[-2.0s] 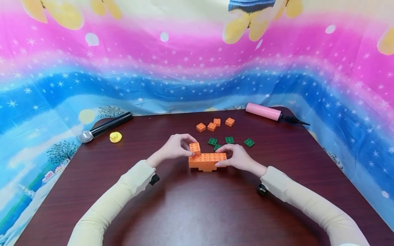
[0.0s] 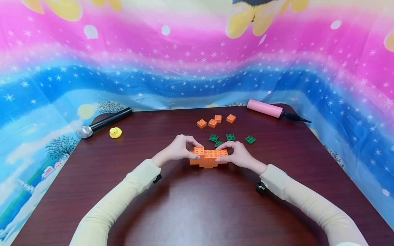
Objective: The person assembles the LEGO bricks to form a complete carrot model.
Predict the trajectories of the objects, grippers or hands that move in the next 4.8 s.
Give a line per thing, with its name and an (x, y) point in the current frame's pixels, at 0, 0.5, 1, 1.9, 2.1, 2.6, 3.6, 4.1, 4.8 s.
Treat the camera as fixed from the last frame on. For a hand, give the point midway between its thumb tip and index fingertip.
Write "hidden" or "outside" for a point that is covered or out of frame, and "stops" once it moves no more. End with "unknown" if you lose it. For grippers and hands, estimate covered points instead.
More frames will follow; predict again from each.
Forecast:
right hand: (213, 154) (213, 154) (213, 154) (213, 153) (214, 142) (215, 123) (209, 121) (210, 122) (208, 126)

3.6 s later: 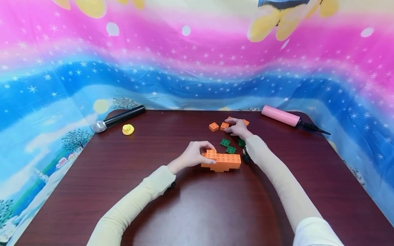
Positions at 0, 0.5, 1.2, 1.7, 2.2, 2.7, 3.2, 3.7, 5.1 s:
orange square LEGO brick: (225, 126) (225, 127) (224, 132) (224, 146) (223, 153) stops
right hand: (222, 125) (223, 125) (221, 130) (221, 145) (219, 152) (218, 154) (218, 154) (218, 155) (225, 139)

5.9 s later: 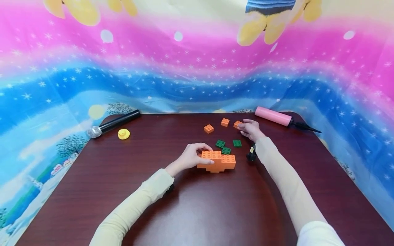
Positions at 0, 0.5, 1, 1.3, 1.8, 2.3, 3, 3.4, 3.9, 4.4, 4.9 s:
orange square LEGO brick: (238, 124) (237, 124) (236, 124) (235, 124) (231, 121) (229, 130) (227, 153) stops
right hand: (238, 122) (237, 124) (235, 124) (235, 123) (230, 120) (227, 129) (225, 151) (224, 153) stops

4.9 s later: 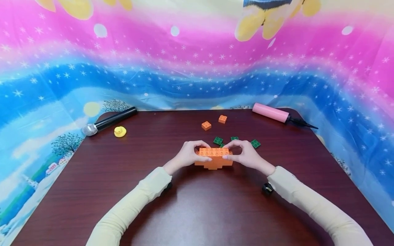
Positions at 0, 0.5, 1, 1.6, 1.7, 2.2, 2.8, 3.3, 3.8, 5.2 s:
left hand: (208, 154) (208, 153) (208, 154) (209, 154) (208, 154) (208, 154) (203, 132) (201, 124) (203, 125) (201, 128)

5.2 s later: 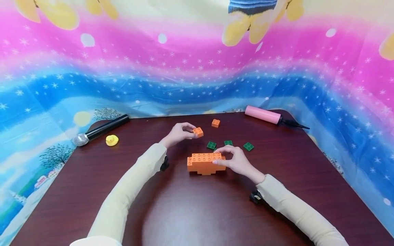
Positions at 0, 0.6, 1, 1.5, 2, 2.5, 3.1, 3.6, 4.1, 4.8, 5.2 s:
orange square LEGO brick: (198, 133) (202, 149) (201, 154) (201, 154) (201, 153) (201, 153) (200, 153) stops
left hand: (194, 133) (196, 149) (197, 154) (199, 155) (201, 155) stops
right hand: (211, 156) (211, 156) (211, 156) (210, 157) (210, 157) (210, 157) (210, 156) (210, 157) (212, 150) (218, 120) (216, 122)

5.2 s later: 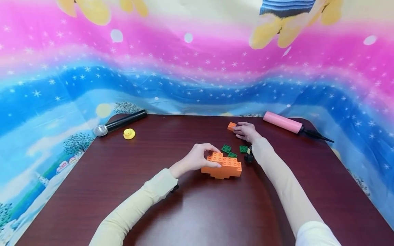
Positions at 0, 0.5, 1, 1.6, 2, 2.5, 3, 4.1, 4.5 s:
orange square LEGO brick: (231, 126) (232, 126) (232, 126) (229, 125) (229, 136) (231, 157) stops
right hand: (233, 125) (231, 126) (230, 125) (228, 125) (227, 135) (228, 155) (226, 158) (225, 159) (223, 157)

